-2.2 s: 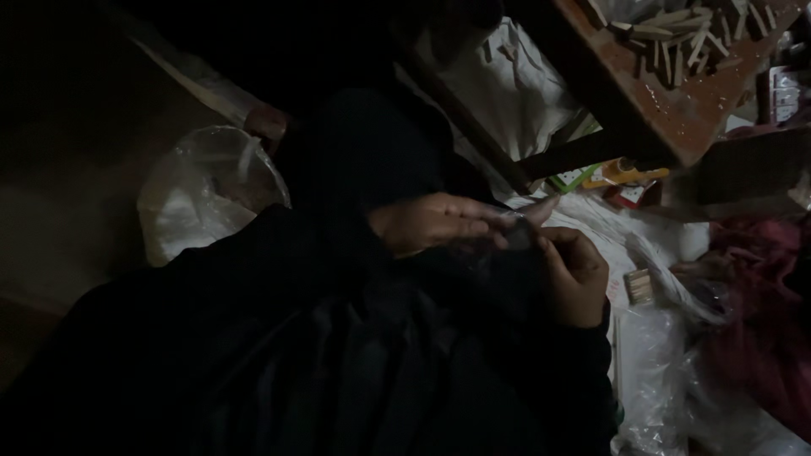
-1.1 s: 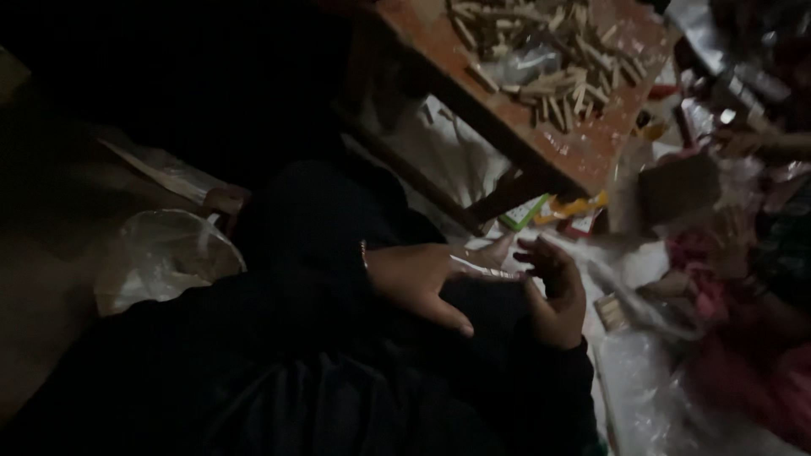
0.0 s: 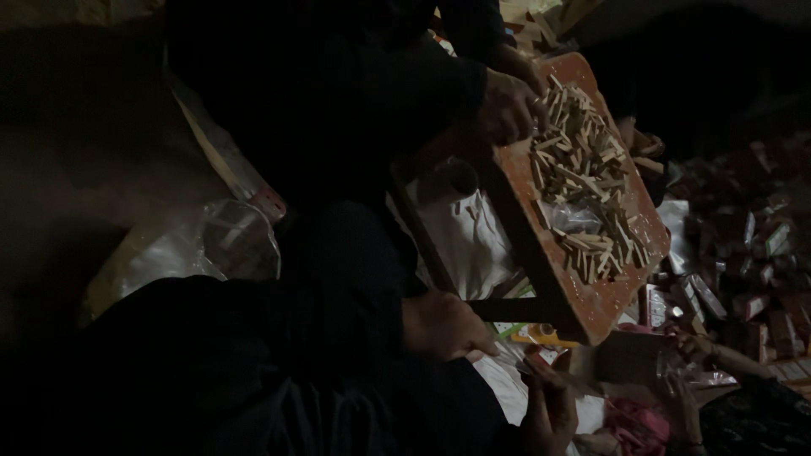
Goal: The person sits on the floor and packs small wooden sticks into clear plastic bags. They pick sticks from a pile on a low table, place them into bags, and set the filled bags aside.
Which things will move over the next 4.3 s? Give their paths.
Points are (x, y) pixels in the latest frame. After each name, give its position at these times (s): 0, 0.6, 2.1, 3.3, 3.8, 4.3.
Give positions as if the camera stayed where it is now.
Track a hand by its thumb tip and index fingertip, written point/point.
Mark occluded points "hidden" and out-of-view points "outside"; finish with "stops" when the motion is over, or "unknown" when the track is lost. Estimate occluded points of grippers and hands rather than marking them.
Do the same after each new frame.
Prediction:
small clear plastic bag: (509, 356) (496, 361) (586, 299) (572, 293) stops
left hand: (480, 358)/(494, 353) (463, 363)/(483, 350) (552, 323)/(564, 303) (533, 221)/(539, 215) (532, 212)/(535, 212) (531, 245)/(541, 238)
right hand: (537, 380)/(535, 369) (524, 387)/(526, 374) (562, 317)/(588, 289) (549, 308)/(577, 292) stops

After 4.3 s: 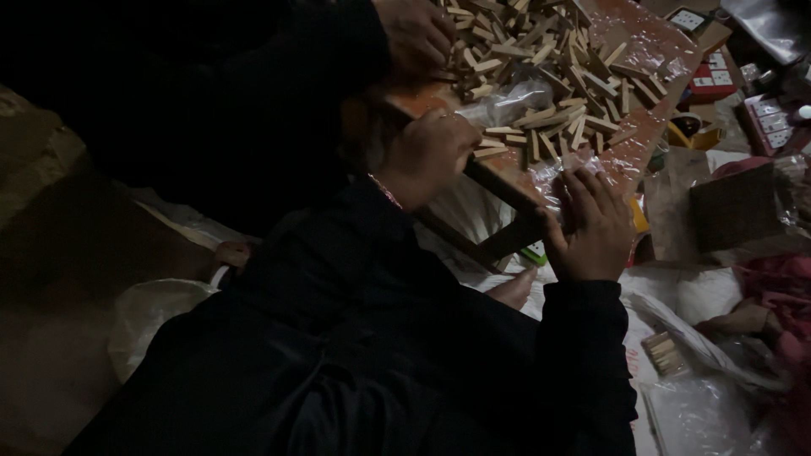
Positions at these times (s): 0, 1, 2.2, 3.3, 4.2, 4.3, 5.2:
small clear plastic bag: (561, 177) (564, 181) (587, 178) (589, 185) (563, 181) stops
small bunch of wooden sticks: hidden (500, 149) (500, 149) (500, 149) (509, 154) (510, 155) (546, 213)
left hand: (471, 150)/(480, 136) (476, 154)/(474, 142) (489, 157)/(488, 144) (566, 219)/(566, 204) (538, 195)/(524, 173) (508, 179)/(497, 151) (520, 228)/(518, 214)
right hand: (541, 207)/(570, 174) (549, 210)/(569, 194) (570, 211)/(573, 203) (569, 216)/(579, 191) (584, 210)/(588, 196) (588, 209)/(588, 196) (577, 201)/(591, 188)

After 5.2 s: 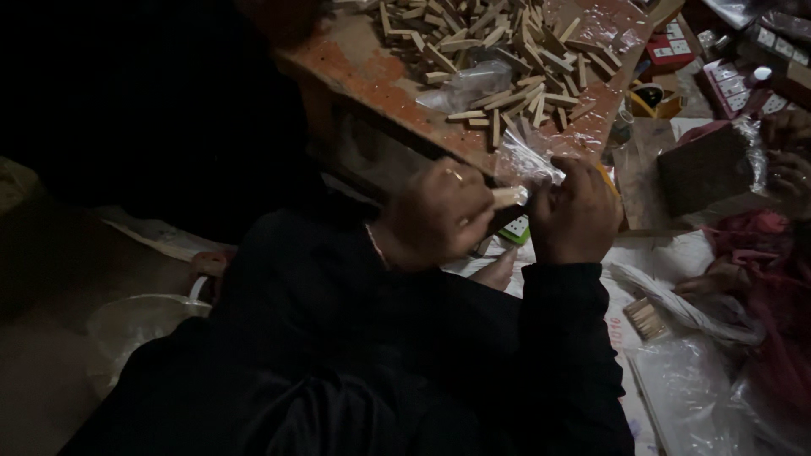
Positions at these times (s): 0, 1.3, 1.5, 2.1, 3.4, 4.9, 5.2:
small clear plastic bag: (528, 165) (539, 168) (537, 170) (543, 166) (548, 165) (540, 167) (541, 165)
small bunch of wooden sticks: (506, 196) (535, 166) (533, 164) (546, 156) stops
left hand: (487, 214)/(484, 200) (514, 192)/(522, 175) (512, 182)/(524, 169) (523, 168)/(520, 163) (536, 167)/(535, 155) (488, 117)/(487, 113) (482, 127)/(494, 92)
right hand: (542, 181)/(554, 167) (531, 194)/(540, 184) (531, 196)/(538, 183) (533, 197)/(536, 178) (529, 202)/(543, 178) (530, 198)/(551, 172) (533, 199)/(552, 170)

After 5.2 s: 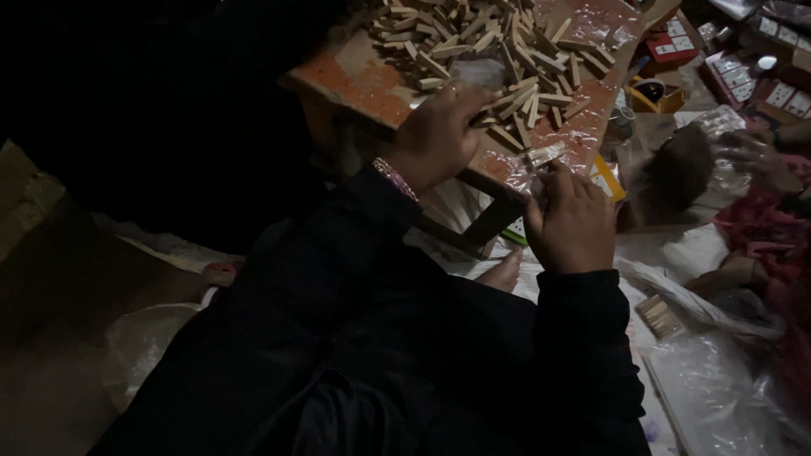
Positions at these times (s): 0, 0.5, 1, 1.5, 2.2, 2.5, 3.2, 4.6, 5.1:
left hand: (476, 130)/(487, 96) (462, 159)/(471, 140) (445, 118)/(449, 114) (444, 129)/(444, 114) (438, 133)/(436, 130) (448, 132)/(452, 126) (438, 140)/(439, 138) (481, 143)/(478, 140) (495, 147)/(494, 147)

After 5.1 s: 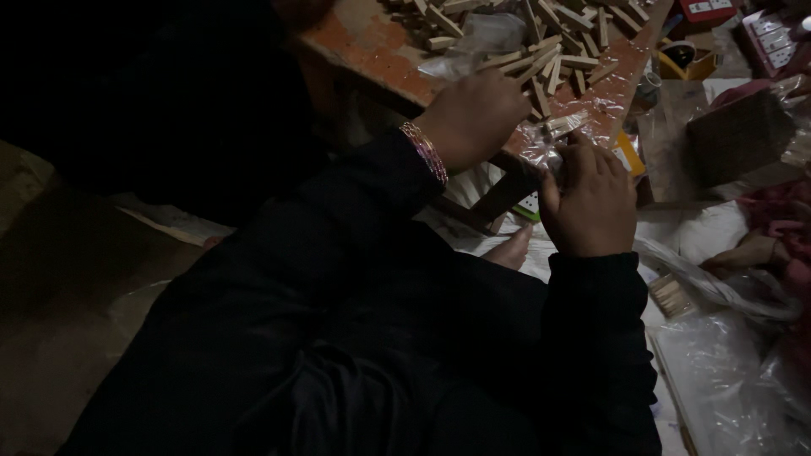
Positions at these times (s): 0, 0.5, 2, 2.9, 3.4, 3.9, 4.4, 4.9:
small bunch of wooden sticks: hidden (481, 122) (532, 163) hidden hidden hidden (548, 146) (543, 145)
left hand: (514, 114)/(512, 113) (470, 107)/(463, 93) (515, 182)/(516, 161) (540, 165)/(534, 154) (530, 167)/(541, 154) (539, 164)/(542, 152) (543, 151)/(554, 102) (537, 163)/(529, 143)
right hand: (546, 172)/(563, 149) (544, 172)/(560, 152) (544, 169)/(566, 154) (547, 176)/(562, 142) (548, 179)/(558, 168) (548, 177)/(556, 167) stops

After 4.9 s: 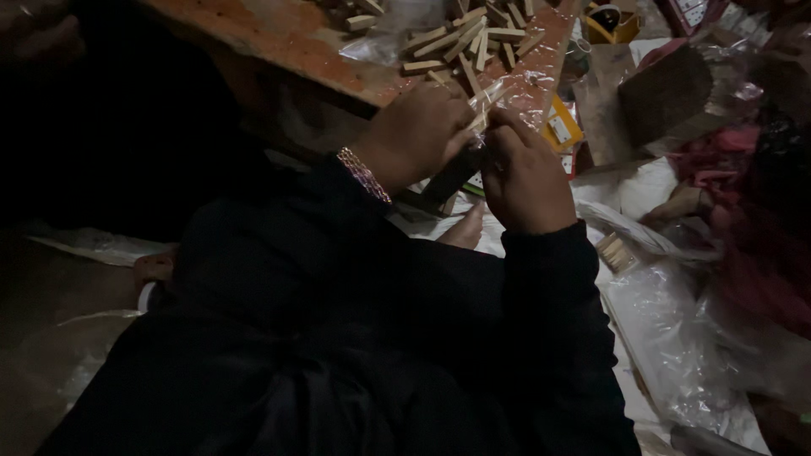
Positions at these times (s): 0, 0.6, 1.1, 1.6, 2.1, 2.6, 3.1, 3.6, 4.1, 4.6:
small bunch of wooden sticks: (479, 122) (490, 115) stops
left hand: (475, 141)/(466, 121) (472, 139)/(467, 118) (475, 136)/(471, 120) (471, 129)/(469, 120) (475, 128)/(471, 116) (475, 124)/(474, 115) (476, 122)/(472, 116) (484, 123)/(477, 115) stops

